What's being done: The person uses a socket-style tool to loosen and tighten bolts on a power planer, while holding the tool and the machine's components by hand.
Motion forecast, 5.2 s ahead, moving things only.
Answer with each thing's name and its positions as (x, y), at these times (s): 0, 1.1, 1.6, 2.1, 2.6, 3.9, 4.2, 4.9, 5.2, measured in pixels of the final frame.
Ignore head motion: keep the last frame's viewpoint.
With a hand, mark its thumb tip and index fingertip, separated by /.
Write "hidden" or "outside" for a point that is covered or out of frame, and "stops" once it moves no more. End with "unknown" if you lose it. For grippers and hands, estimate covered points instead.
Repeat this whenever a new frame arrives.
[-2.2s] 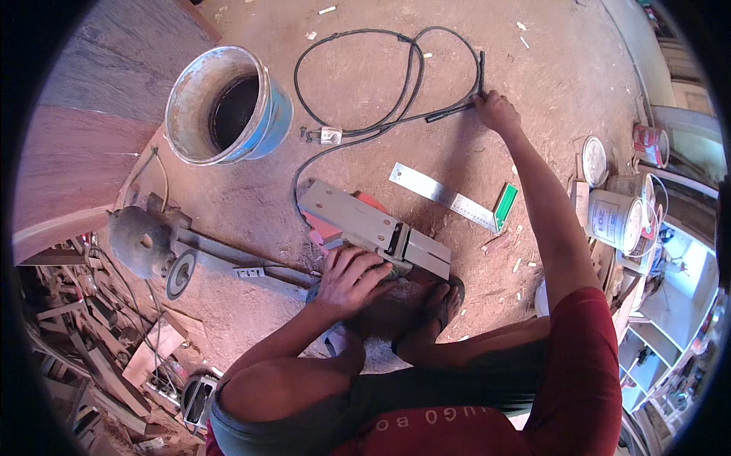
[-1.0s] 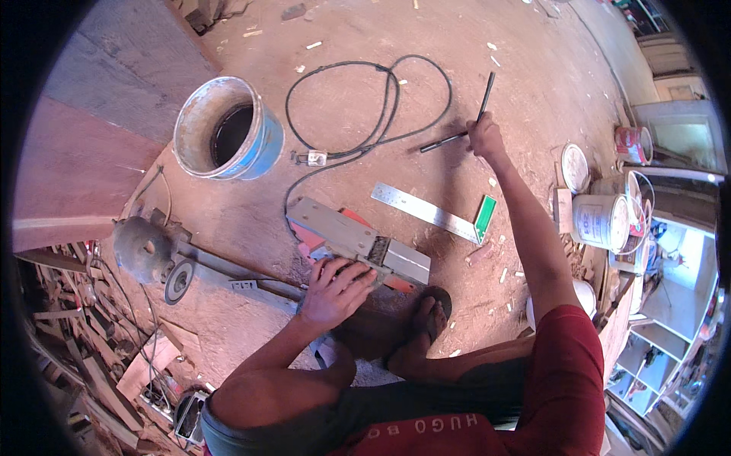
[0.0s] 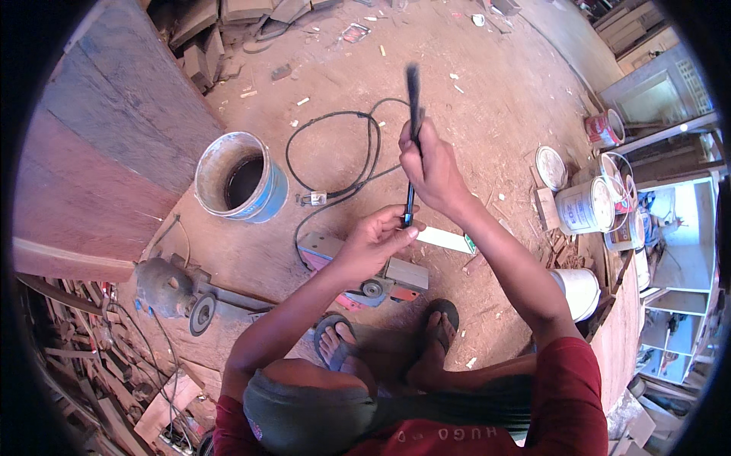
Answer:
black Y-shaped socket wrench: (413, 139) (397, 194) (416, 170) (443, 202) (432, 207) (406, 220) stops
left hand: (410, 222)/(419, 217) (331, 152)/(321, 140) (398, 259)/(390, 226) (392, 246)/(392, 231) (384, 303)/(379, 282) stops
right hand: (407, 147)/(405, 134) (392, 220)/(380, 218) (401, 183)/(405, 185) (432, 216)/(429, 196) (426, 223)/(425, 212) (404, 235)/(396, 224) stops

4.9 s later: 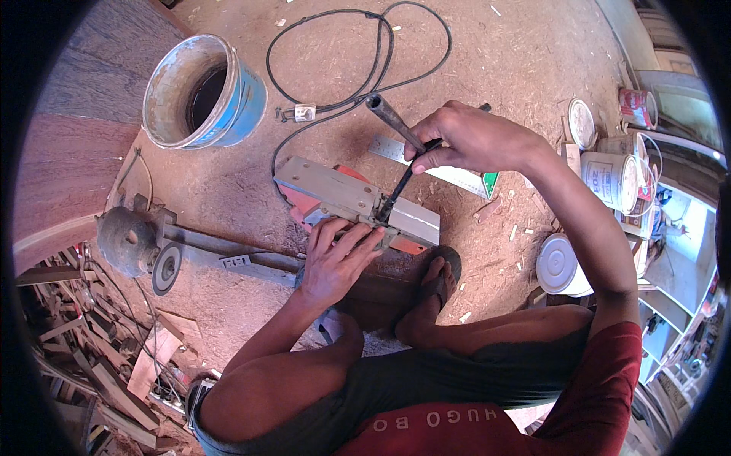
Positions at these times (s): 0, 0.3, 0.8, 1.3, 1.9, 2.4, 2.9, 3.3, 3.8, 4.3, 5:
black Y-shaped socket wrench: (421, 149) (420, 149) (421, 148) (420, 147) (429, 133) (424, 137) (423, 136) (421, 133) (421, 131) (422, 131) (427, 136)
right hand: (415, 173)/(418, 157) (413, 171)/(415, 156) (413, 171)/(413, 152) (412, 169)/(415, 151) (420, 149)/(427, 137) (416, 154)/(420, 144) (415, 156)/(420, 142) (412, 152)/(419, 139) (412, 149)/(419, 136) (410, 148)/(427, 139) (417, 155)/(423, 146)

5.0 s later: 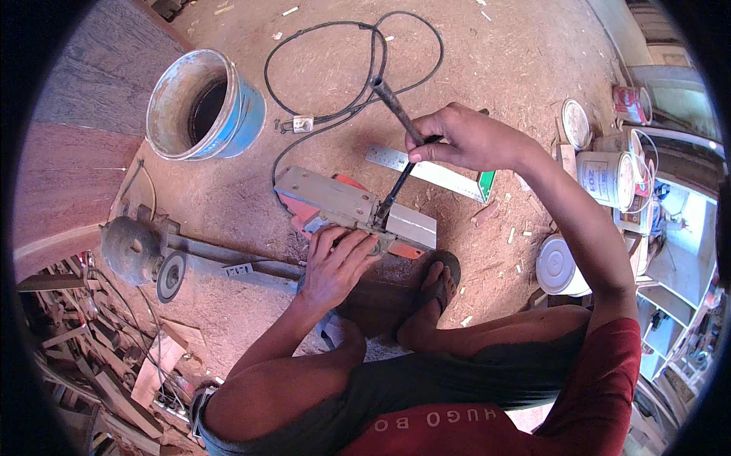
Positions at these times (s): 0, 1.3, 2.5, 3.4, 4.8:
left hand: (371, 260)/(372, 238) (372, 260)/(373, 237) (367, 252)/(360, 188) stops

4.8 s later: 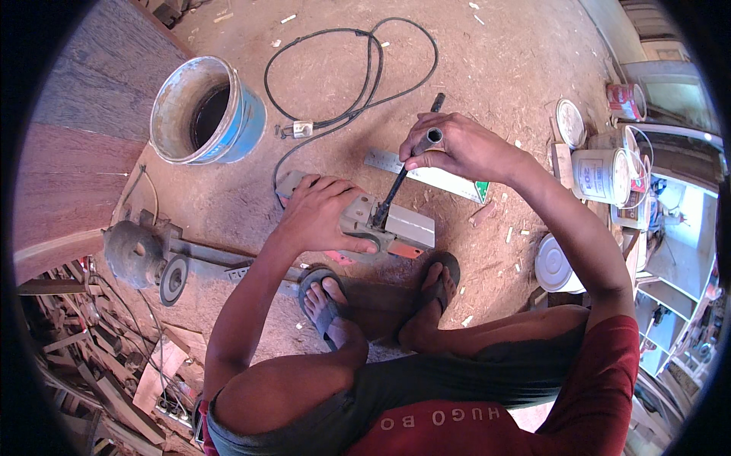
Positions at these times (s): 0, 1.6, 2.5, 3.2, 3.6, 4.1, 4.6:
black Y-shaped socket wrench: (419, 147) (422, 149) (436, 104) stops
steel try square with green handle: (436, 178) (436, 178) (426, 175) (449, 150) (389, 182) (379, 186) (377, 191)
left hand: (369, 255)/(356, 190) (362, 250)/(358, 190) (370, 258)/(367, 241) (366, 257)/(361, 234) stops
right hand: (409, 169)/(407, 156) (413, 174)/(404, 157) (475, 149)/(490, 148) (519, 126)/(509, 128) (469, 145)/(461, 151) (462, 154)/(454, 160) (460, 163)/(451, 168)

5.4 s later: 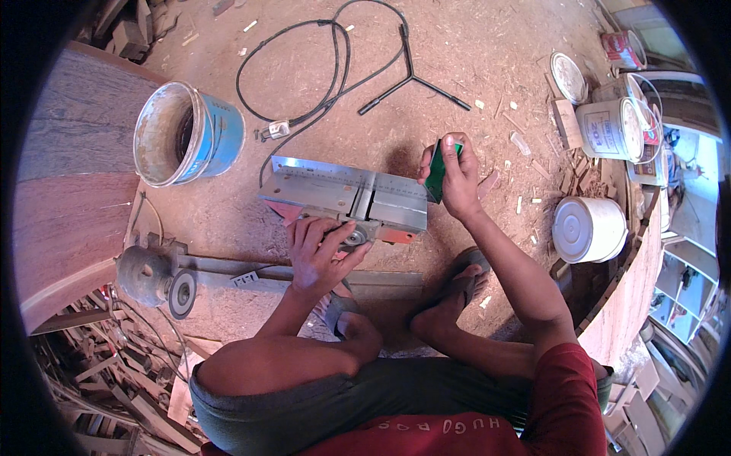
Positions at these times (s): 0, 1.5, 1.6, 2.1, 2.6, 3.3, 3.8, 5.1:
steel try square with green handle: (361, 178) (360, 179) (361, 179) (360, 179) (354, 190) (353, 196) hidden (353, 199)
right hand: (448, 136)/(439, 144) (444, 136)/(435, 145) (444, 136)/(436, 145) (443, 136)/(436, 146) (445, 133)/(435, 144) (447, 151)/(437, 159) unknown

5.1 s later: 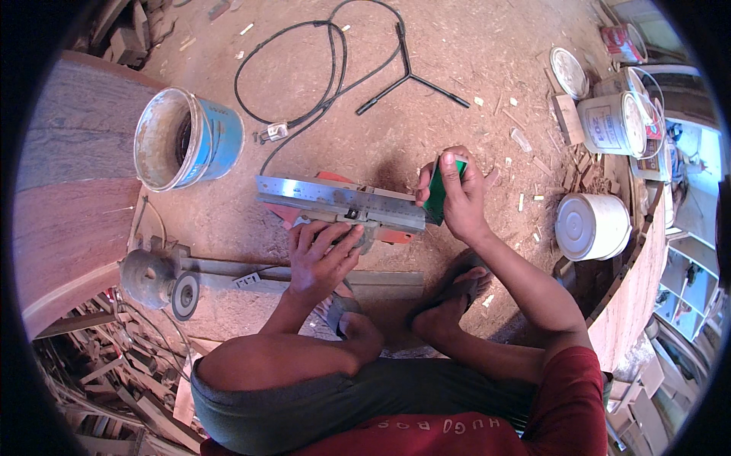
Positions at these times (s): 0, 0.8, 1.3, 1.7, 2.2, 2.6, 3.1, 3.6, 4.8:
black Y-shaped socket wrench: (409, 75) (409, 75) (421, 62) (395, 86) (358, 118) (353, 119) (361, 114) (350, 118) (355, 125)
steel try square with green handle: (352, 199) (343, 163) stops
left hand: (351, 253)/(357, 230) (367, 251)/(366, 232) (363, 256)/(370, 233) stops
right hand: (444, 154)/(436, 162) (426, 99)/(437, 98) (415, 56)/(429, 60) (390, 79)/(398, 70) (364, 121)/(368, 110) (360, 122)/(360, 112) (364, 123)/(365, 112) (357, 123)/(354, 111) (358, 134)/(351, 122)

